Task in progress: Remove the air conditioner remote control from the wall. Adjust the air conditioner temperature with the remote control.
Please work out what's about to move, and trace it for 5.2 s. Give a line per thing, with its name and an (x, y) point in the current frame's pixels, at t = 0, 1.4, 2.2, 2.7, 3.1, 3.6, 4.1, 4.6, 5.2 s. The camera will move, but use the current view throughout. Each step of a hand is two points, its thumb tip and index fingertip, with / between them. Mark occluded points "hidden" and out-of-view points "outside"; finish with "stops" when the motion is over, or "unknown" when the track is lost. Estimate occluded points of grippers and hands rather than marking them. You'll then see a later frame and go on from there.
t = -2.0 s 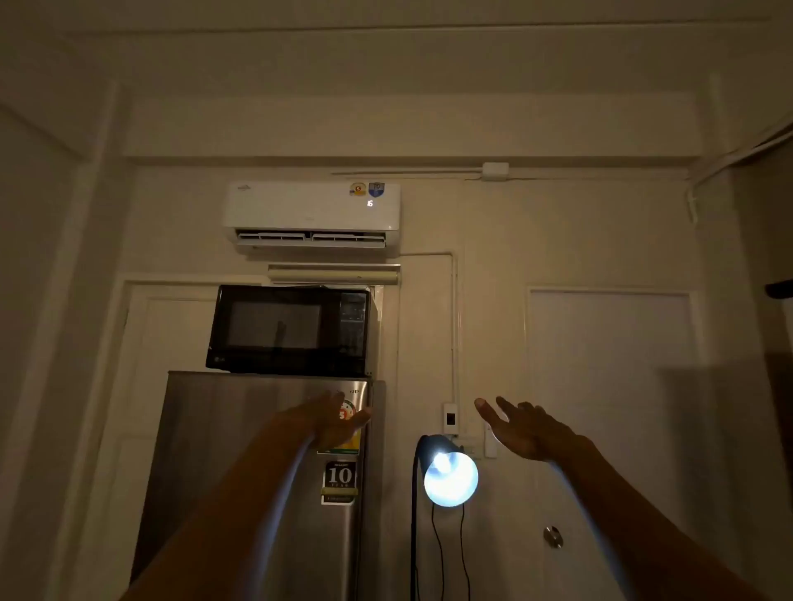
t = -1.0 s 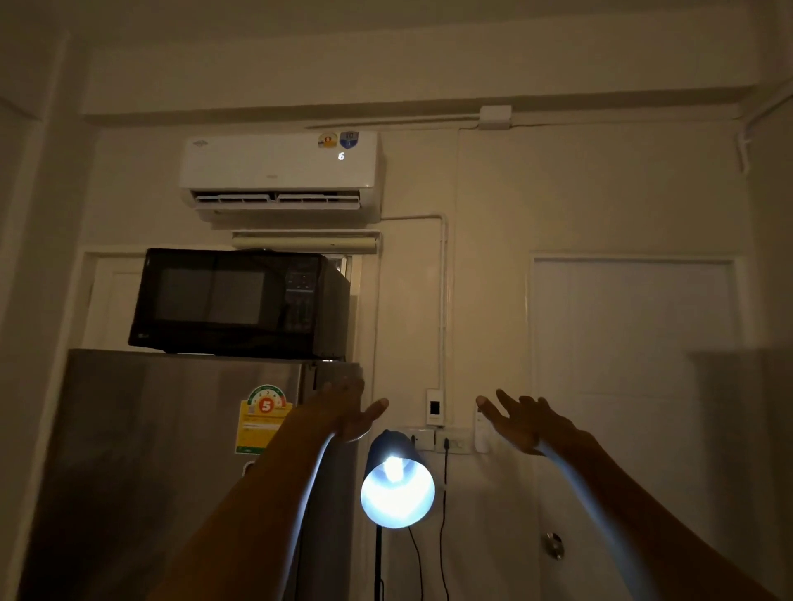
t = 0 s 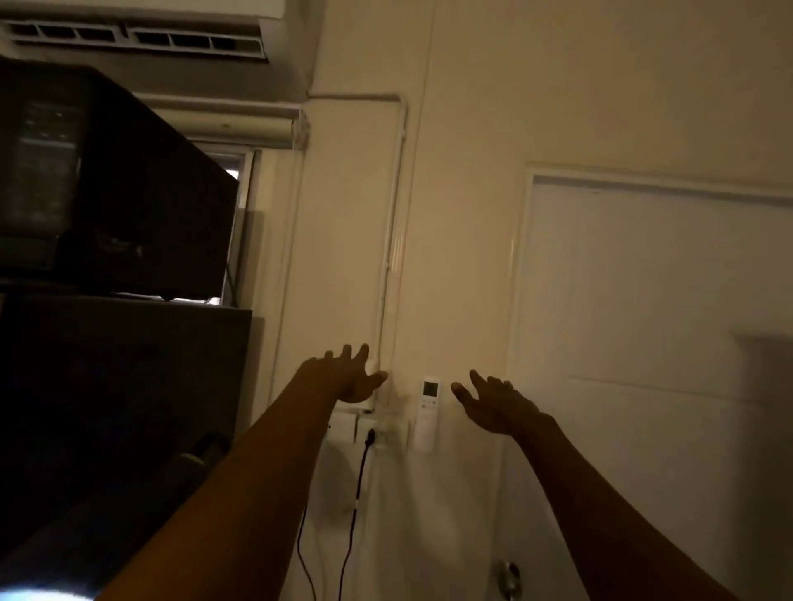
white air conditioner remote control: (428, 413) (427, 412) (427, 411) (427, 410) (428, 380) (430, 353) (424, 325) (372, 277) (83, 215)
left hand: (385, 372)/(364, 341) (423, 404)/(423, 388) (419, 397)/(422, 382) (418, 399)/(425, 384) (419, 372)/(420, 347) (425, 344)/(423, 313) (415, 315)/(416, 274) (359, 263)/(359, 206) (52, 175)/(81, 62)
right hand: (453, 385)/(474, 371) (432, 404)/(437, 395) (429, 402)/(436, 392) (433, 399)/(437, 387) (437, 370)/(439, 357) (438, 346)/(443, 331) (433, 311)/(438, 287) (378, 252)/(393, 221) (90, 165)/(156, 112)

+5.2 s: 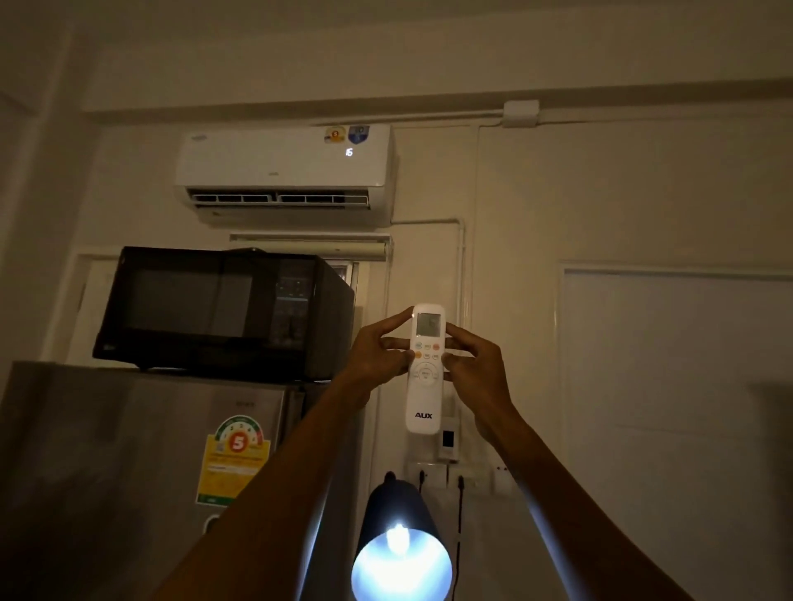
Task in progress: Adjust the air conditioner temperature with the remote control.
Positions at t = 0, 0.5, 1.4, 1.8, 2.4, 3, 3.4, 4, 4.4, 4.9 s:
white air conditioner remote control: (425, 369) (385, 397) (106, 435) (25, 452) (15, 459) (8, 451) outside outside outside outside
left hand: (418, 357)/(413, 308) (369, 378)/(364, 302) (61, 405)/(110, 314) outside/(50, 321) outside/(42, 326) outside/(20, 319) outside/(5, 313) outside outside outside
right hand: (432, 352)/(441, 324) (402, 368)/(409, 322) (123, 393)/(181, 322) (34, 406)/(113, 326) (13, 410)/(105, 333) (39, 399)/(116, 331) (14, 396)/(99, 328) (12, 393)/(83, 326) (1, 403)/(76, 334) (30, 403)/(86, 339)

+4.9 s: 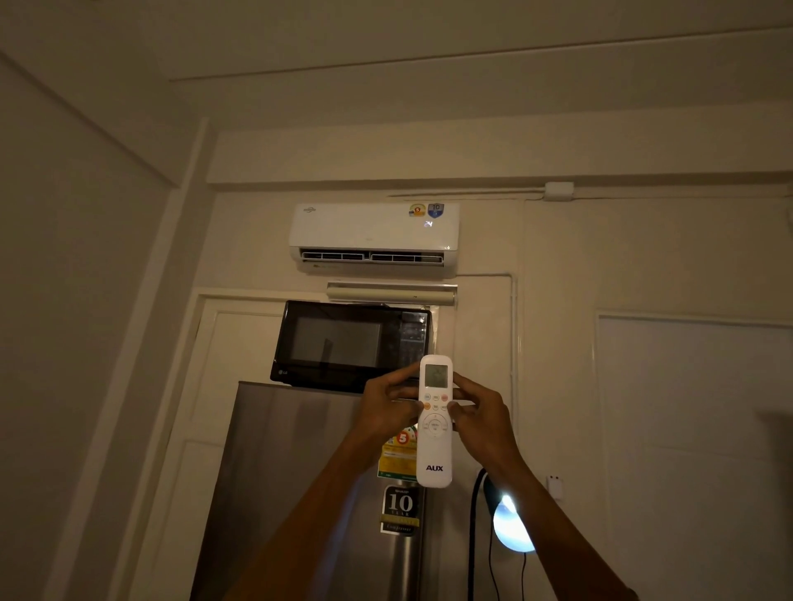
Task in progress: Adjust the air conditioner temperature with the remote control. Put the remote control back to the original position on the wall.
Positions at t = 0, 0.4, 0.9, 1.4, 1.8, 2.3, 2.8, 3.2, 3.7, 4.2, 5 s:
white air conditioner remote control: (435, 420) (435, 421) (434, 425) (434, 431) (435, 430) (446, 430) (480, 422) (504, 422) (544, 437) (580, 428) (599, 433)
left hand: (428, 407)/(422, 365) (426, 407)/(422, 363) (428, 412)/(422, 366) (428, 419)/(426, 371) (431, 420)/(428, 375) (440, 418)/(437, 376) (472, 412)/(466, 372) (497, 412)/(490, 374) (540, 425)/(530, 392) (580, 422)/(568, 391) (595, 428)/(586, 403)
right hand: (442, 398)/(444, 374) (443, 398)/(444, 373) (442, 404)/(451, 371) (441, 409)/(450, 377) (442, 409)/(451, 378) (450, 408)/(462, 379) (485, 405)/(491, 376) (511, 406)/(512, 376) (549, 419)/(550, 396) (587, 416)/(587, 393) (602, 422)/(602, 403)

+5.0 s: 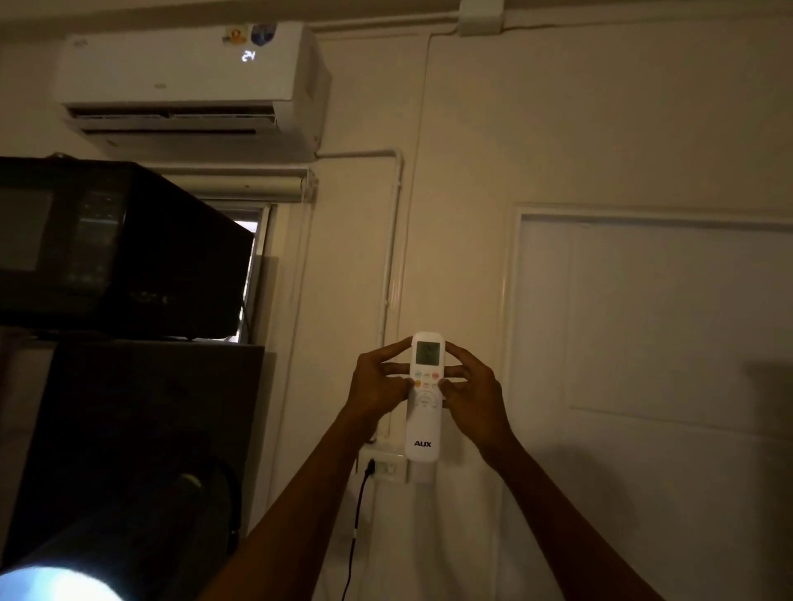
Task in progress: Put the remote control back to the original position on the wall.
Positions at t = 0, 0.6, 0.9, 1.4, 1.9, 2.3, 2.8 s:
white air conditioner remote control: (425, 397) (438, 399) (434, 402) (427, 418) (425, 434) (425, 442) (425, 442)
left hand: (416, 388)/(413, 341) (432, 395)/(431, 363) (432, 396)/(428, 369) (421, 410)/(420, 385) (418, 422)/(417, 401) (418, 431)/(416, 411) (415, 433)/(419, 414)
right hand: (433, 376)/(443, 341) (442, 387)/(450, 367) (438, 391)/(447, 372) (434, 407)/(438, 388) (432, 423)/(437, 404) (430, 431)/(438, 410) (432, 434)/(439, 410)

